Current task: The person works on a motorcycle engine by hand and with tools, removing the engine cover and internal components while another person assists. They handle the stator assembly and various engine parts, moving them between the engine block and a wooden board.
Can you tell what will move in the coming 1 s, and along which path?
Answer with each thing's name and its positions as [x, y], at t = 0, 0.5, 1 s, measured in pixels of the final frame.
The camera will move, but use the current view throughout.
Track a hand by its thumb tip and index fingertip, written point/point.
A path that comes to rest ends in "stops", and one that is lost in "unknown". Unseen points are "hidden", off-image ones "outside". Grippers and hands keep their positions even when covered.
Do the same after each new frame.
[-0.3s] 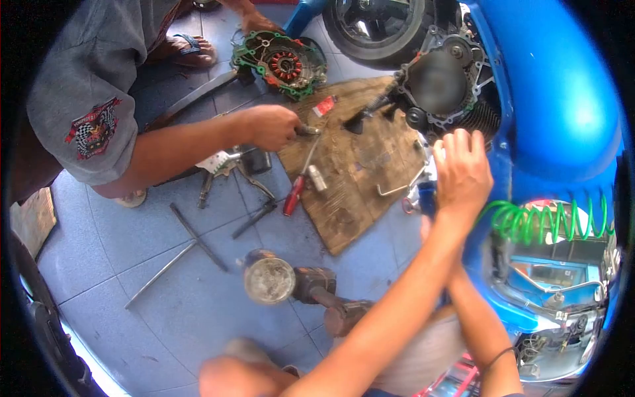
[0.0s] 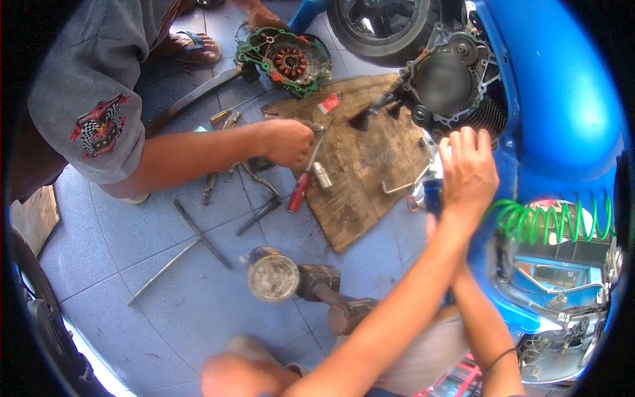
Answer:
right hand: [430, 217]/[438, 223] [430, 216]/[438, 220] [427, 221]/[444, 206]

